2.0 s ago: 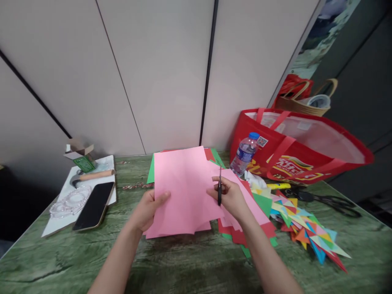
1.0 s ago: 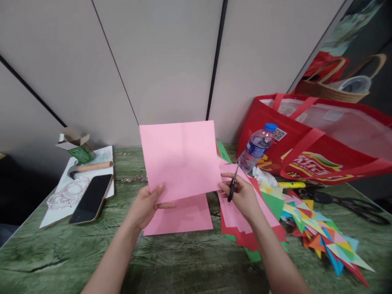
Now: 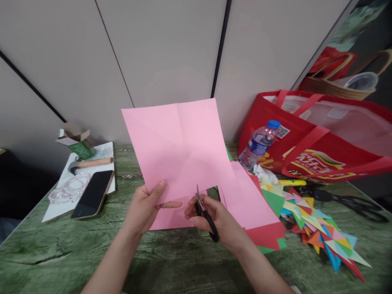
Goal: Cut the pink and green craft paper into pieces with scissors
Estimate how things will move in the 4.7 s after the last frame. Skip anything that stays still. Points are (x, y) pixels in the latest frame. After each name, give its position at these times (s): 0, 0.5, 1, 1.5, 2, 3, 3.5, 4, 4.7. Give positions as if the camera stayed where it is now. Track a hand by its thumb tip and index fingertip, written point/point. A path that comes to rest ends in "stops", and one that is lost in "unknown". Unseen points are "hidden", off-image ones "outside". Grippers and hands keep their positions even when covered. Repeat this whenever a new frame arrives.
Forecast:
left hand: (169, 182)/(173, 178) (169, 184)/(172, 181) (168, 185)/(172, 180) (168, 185)/(172, 183) (167, 185)/(173, 183) (167, 185)/(172, 182) (167, 185)/(172, 182) (168, 185)/(172, 181) (172, 190)/(178, 182)

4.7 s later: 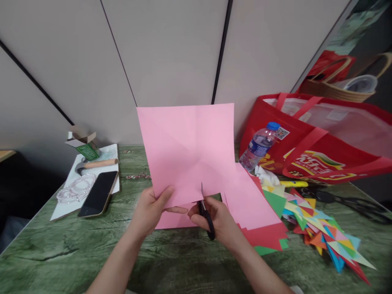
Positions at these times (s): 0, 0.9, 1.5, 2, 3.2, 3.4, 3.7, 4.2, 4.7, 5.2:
creased pink paper sheet: (189, 155) (188, 155) (188, 155) (187, 154) (185, 164) (188, 165) stops
left hand: (176, 189)/(181, 182) (174, 188)/(180, 182) (174, 189)/(180, 183) (174, 189)/(180, 186) (168, 185)/(169, 178) (170, 186)/(171, 181) (169, 187)/(171, 183) (169, 187)/(171, 183) (168, 188)/(170, 183) (167, 187)/(168, 181)
right hand: (189, 221)/(194, 212) (189, 216)/(192, 208) (190, 215)/(191, 208) (191, 213)/(193, 210) (185, 222)/(191, 211) (187, 220)/(189, 205) (188, 217)/(189, 200) (187, 216)/(187, 204) (188, 216)/(191, 207) (189, 215)/(192, 213)

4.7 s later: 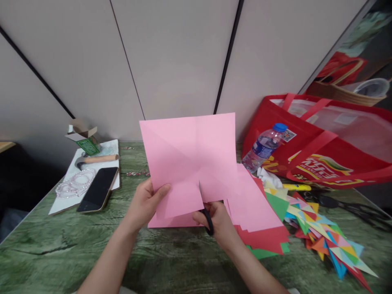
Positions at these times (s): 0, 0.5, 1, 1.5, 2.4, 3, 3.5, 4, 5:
creased pink paper sheet: (191, 163) (191, 163) (191, 164) (192, 164) (183, 167) (191, 172) stops
small black-handled scissors: (206, 212) (206, 212) (206, 212) (207, 213) (204, 213) (210, 214) (211, 216) stops
left hand: (170, 187)/(172, 182) (169, 186)/(170, 179) (169, 186)/(170, 178) (170, 186)/(170, 179) (167, 184)/(167, 172) (175, 190)/(176, 181) stops
right hand: (189, 216)/(193, 207) (190, 215)/(193, 213) (191, 215)/(195, 217) (190, 213)/(195, 216) (195, 225)/(192, 189) (192, 224)/(189, 201) (193, 220)/(193, 201) (191, 218)/(194, 204) (196, 215)/(196, 207)

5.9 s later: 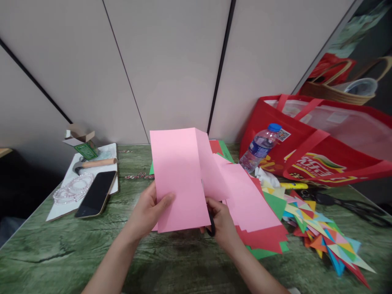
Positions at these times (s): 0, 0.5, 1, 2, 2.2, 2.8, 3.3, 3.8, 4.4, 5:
creased pink paper sheet: (186, 176) (181, 179) (187, 185) (187, 185) (187, 185) (187, 185) (187, 184) (186, 185) (186, 186) (187, 190)
left hand: (174, 193)/(175, 182) (167, 186)/(167, 180) (173, 190)/(173, 184) (173, 191)/(174, 186) (173, 191)/(174, 186) (174, 190)/(174, 186) (174, 190)/(174, 186) (174, 190)/(175, 185) (174, 190)/(175, 186) (176, 193)/(177, 189)
right hand: (197, 213)/(196, 211) (189, 221)/(190, 213) (191, 214)/(193, 204) (193, 215)/(195, 205) (192, 216)/(195, 204) (193, 216)/(195, 205) (193, 215)/(195, 206) stops

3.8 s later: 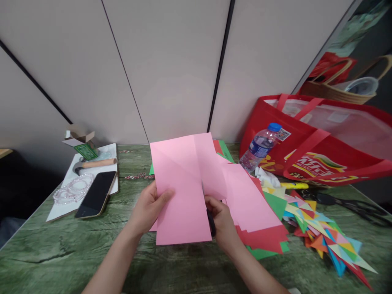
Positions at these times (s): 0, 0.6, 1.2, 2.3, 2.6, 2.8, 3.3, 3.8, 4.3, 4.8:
creased pink paper sheet: (186, 185) (186, 186) (187, 190) (190, 190) (191, 190) (190, 190) (189, 191) (188, 192) (180, 197) (186, 200)
left hand: (173, 191)/(174, 185) (174, 190)/(174, 186) (175, 193)/(176, 189) (176, 194)/(178, 190) (176, 194)/(178, 190) (176, 194)/(178, 189) (177, 194)/(177, 190) (177, 194)/(178, 189) (168, 188)/(169, 194) (175, 191)/(170, 201)
right hand: (194, 214)/(195, 206) (195, 214)/(195, 206) (194, 213)/(195, 204) (195, 214)/(197, 205) (195, 215)/(197, 207) (198, 216)/(198, 207) (201, 218)/(199, 208) (200, 216)/(200, 209) (189, 220)/(189, 210) (191, 217)/(190, 204)

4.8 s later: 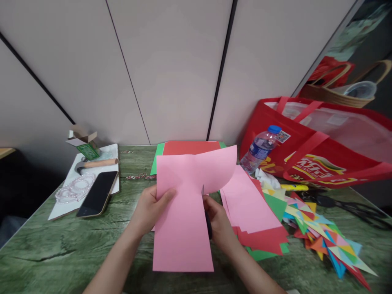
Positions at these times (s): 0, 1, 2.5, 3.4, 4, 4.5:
small black-handled scissors: (207, 217) (203, 194) (201, 193) (199, 193) (200, 194) (204, 217)
left hand: (176, 191)/(171, 201) (176, 191)/(172, 200) (175, 191)/(172, 195) (173, 190)/(172, 195) (173, 191)/(172, 195) (168, 191)/(145, 155)

